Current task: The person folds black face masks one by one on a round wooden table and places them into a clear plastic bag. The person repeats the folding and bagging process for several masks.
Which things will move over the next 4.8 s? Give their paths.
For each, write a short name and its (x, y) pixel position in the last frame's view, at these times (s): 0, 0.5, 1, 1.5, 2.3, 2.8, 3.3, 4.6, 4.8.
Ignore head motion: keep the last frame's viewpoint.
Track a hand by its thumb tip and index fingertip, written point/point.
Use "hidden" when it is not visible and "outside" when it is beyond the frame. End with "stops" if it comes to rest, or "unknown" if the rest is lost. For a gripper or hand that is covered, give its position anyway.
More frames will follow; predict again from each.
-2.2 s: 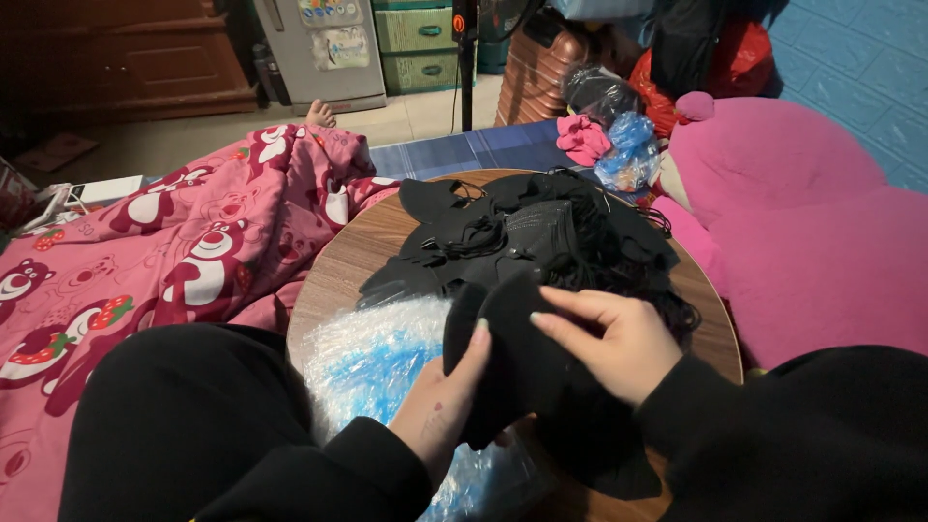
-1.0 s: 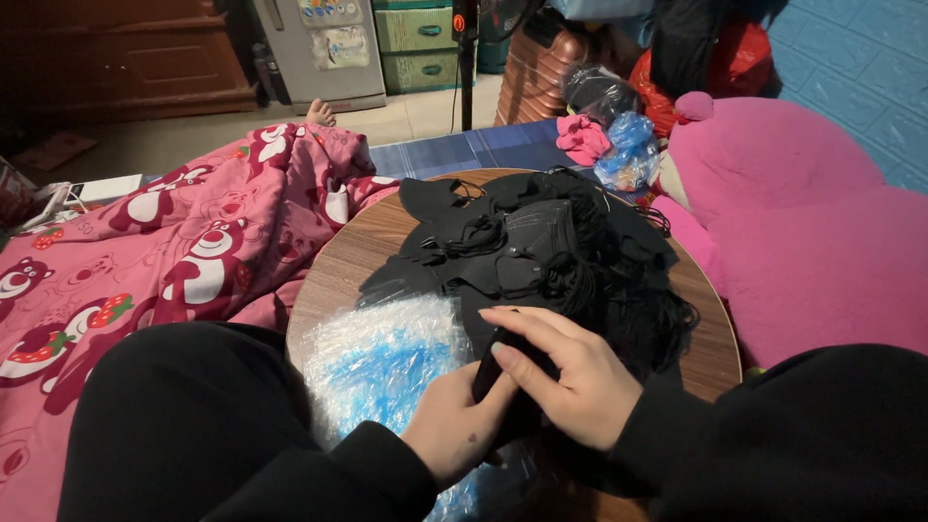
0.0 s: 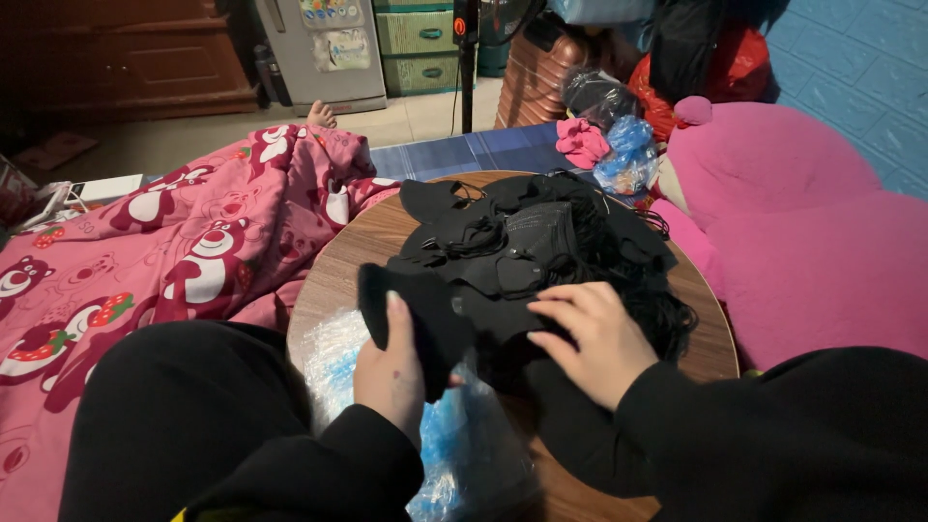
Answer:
stack of black face masks: (418, 322) (406, 315) (425, 319) (455, 333) (462, 337) (468, 345) (479, 365) (503, 380) (507, 386)
black face mask: (510, 322) (516, 332) (594, 294) (590, 317) (588, 318) (608, 291) (522, 362) hidden hidden
left hand: (391, 295)/(427, 320) (369, 294)/(418, 314) (389, 292)/(438, 319) (428, 306)/(464, 342) (434, 310)/(471, 350) (443, 314)/(484, 349) (511, 333)/(528, 338) (507, 363)/(510, 410) (503, 361)/(514, 409)
right hand: (538, 339)/(534, 309) (545, 310)/(537, 296) (641, 292)/(633, 277) (589, 313)/(612, 277) (594, 303)/(619, 282) (661, 238)/(663, 228) (529, 325)/(524, 299) (497, 363)/(480, 323) (501, 363)/(484, 308)

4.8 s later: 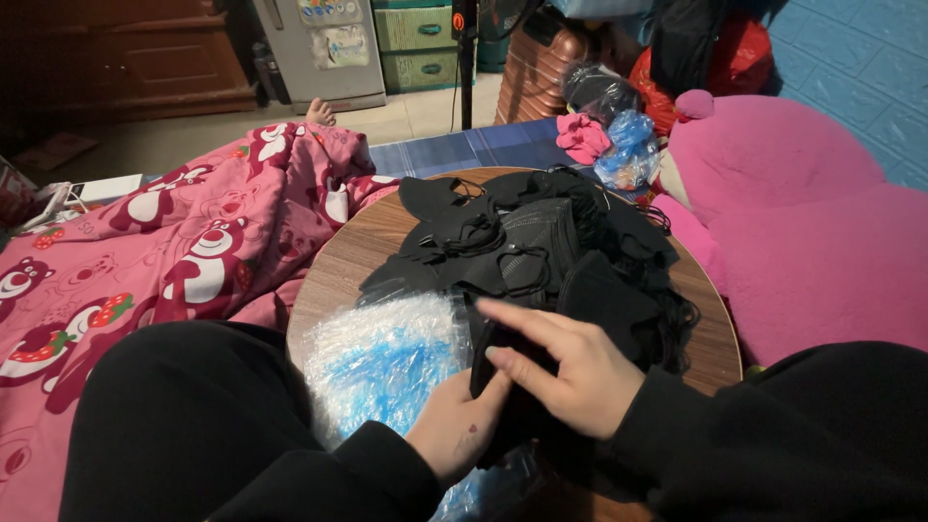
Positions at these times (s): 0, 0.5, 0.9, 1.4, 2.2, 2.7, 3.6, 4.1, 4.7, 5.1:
stack of black face masks: (508, 386) (488, 347) (489, 348) (493, 352) (477, 350) (482, 369) (514, 379) (515, 381) (511, 375) (479, 344)
black face mask: (600, 296) (600, 296) (588, 316) (590, 316) (563, 309) (525, 366) hidden hidden hidden hidden
left hand: (504, 360)/(515, 409) (473, 317)/(503, 355) (474, 319)/(503, 368) (475, 323)/(501, 370) (471, 311)/(519, 349) (509, 332)/(541, 357) (506, 344)/(530, 403) (515, 361)/(519, 412) (509, 358)/(506, 419) (439, 311)/(477, 344)
right hand: (502, 362)/(485, 307) (571, 311)/(589, 259) (601, 315)/(621, 270) (602, 312)/(628, 276) (586, 288)/(603, 249) (528, 325)/(527, 300) (523, 334)/(522, 318) (508, 346)/(501, 288) (511, 357)/(498, 300) (558, 335)/(553, 312)

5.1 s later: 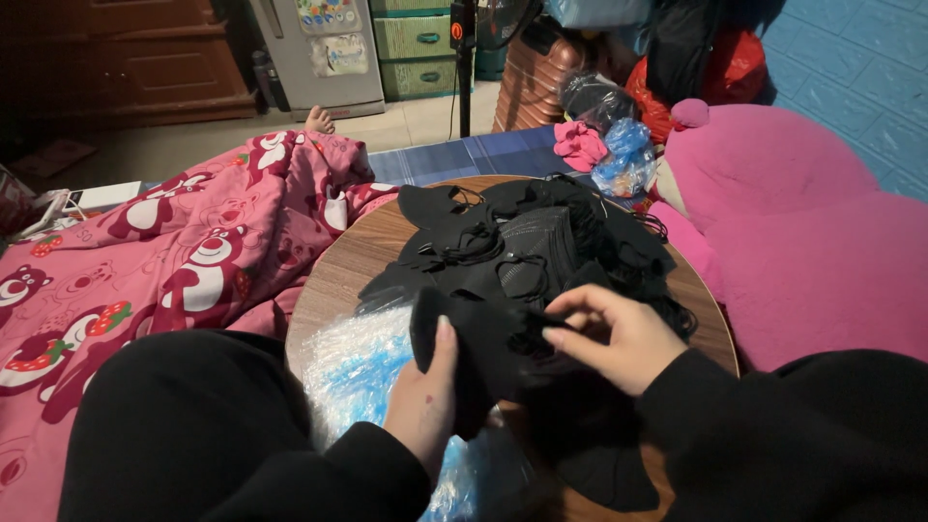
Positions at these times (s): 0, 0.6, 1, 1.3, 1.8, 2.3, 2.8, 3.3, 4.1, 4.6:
stack of black face masks: (478, 351) (478, 355) (479, 355) (479, 357) (467, 354) (495, 384) (513, 385) (511, 384) (481, 356) (481, 357)
black face mask: (592, 281) (586, 323) (585, 320) (606, 293) (534, 366) (518, 382) hidden hidden hidden hidden
black face mask: hidden hidden hidden hidden (596, 290) (596, 290) (596, 290) (596, 290) (596, 290) (591, 314)
left hand: (438, 319)/(476, 351) (455, 324)/(491, 366) (455, 324)/(490, 364) (457, 322)/(499, 364) (487, 329)/(525, 348) (512, 349)/(534, 381) (509, 354)/(532, 398) (515, 385)/(516, 417) (453, 322)/(492, 343) (460, 322)/(487, 347)
right hand: (557, 341)/(552, 318) (602, 325)/(623, 288) (605, 308)/(622, 288) (659, 253)/(662, 248) (546, 323)/(547, 305) (524, 340)/(521, 319) (526, 336)/(520, 317) (497, 371)/(481, 334) (559, 355)/(547, 299) (601, 318)/(628, 257)

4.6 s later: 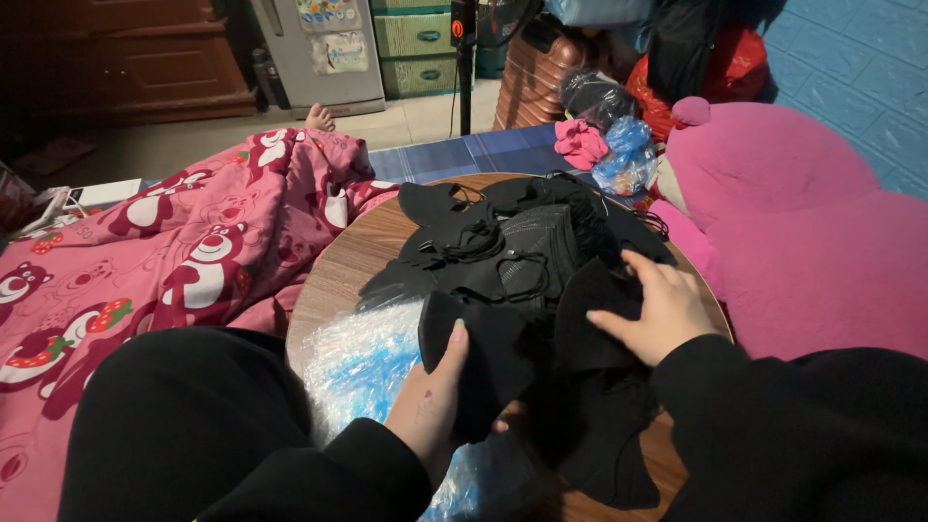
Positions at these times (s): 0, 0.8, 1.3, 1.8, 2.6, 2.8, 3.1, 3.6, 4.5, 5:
stack of black face masks: (481, 355) (480, 364) (467, 354) (495, 382) (506, 381) (503, 378) (504, 382) (476, 345) (461, 342) (459, 342)
black face mask: (592, 313) (583, 299) (535, 357) (513, 384) hidden hidden hidden hidden hidden hidden
black face mask: hidden hidden hidden hidden hidden hidden hidden (583, 421) (566, 408) (579, 393)
left hand: (460, 320)/(487, 346) (464, 323)/(505, 358) (481, 326)/(523, 356) (507, 344)/(526, 376) (518, 379)/(518, 420) (519, 381)/(517, 422) (513, 374)/(515, 427) (452, 323)/(478, 360) (443, 321)/(466, 346) (440, 315)/(471, 347)
right hand: (601, 317)/(628, 257) (620, 260)/(624, 260) (545, 327)/(541, 306) (525, 343)/(517, 319) (492, 394)/(475, 342) (493, 396)/(475, 349) (493, 404)/(482, 320) (562, 350)/(557, 322) (579, 417)/(559, 380) (580, 361)/(582, 346)

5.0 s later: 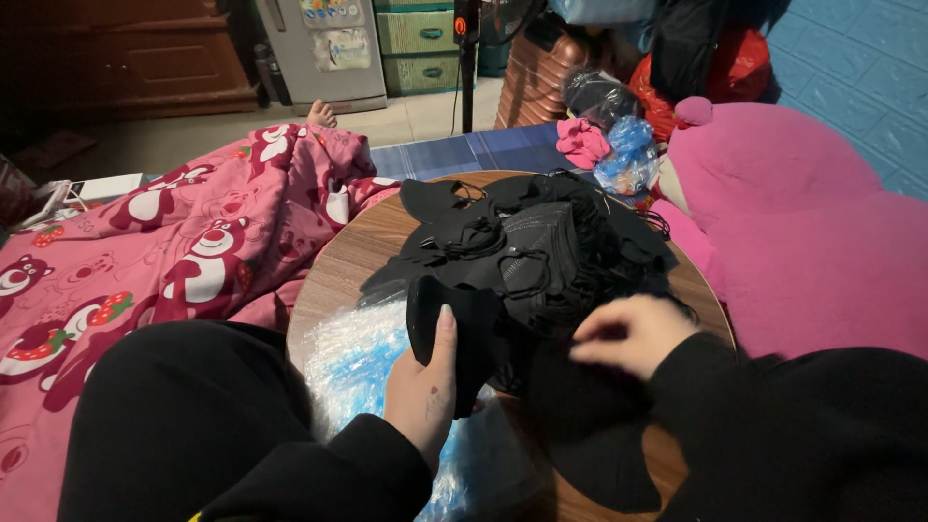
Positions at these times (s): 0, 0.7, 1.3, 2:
stack of black face masks: (461, 336) (464, 348) (461, 342) (483, 367)
black face mask: (580, 389) (512, 331) (522, 324) (530, 361)
left hand: (443, 310)/(472, 342) (458, 312)/(508, 333) (488, 325)/(513, 346) (510, 336)/(527, 360)
right hand: (581, 358)/(583, 343) (528, 353)/(518, 342) (558, 309)/(552, 280) (544, 323)/(534, 301)

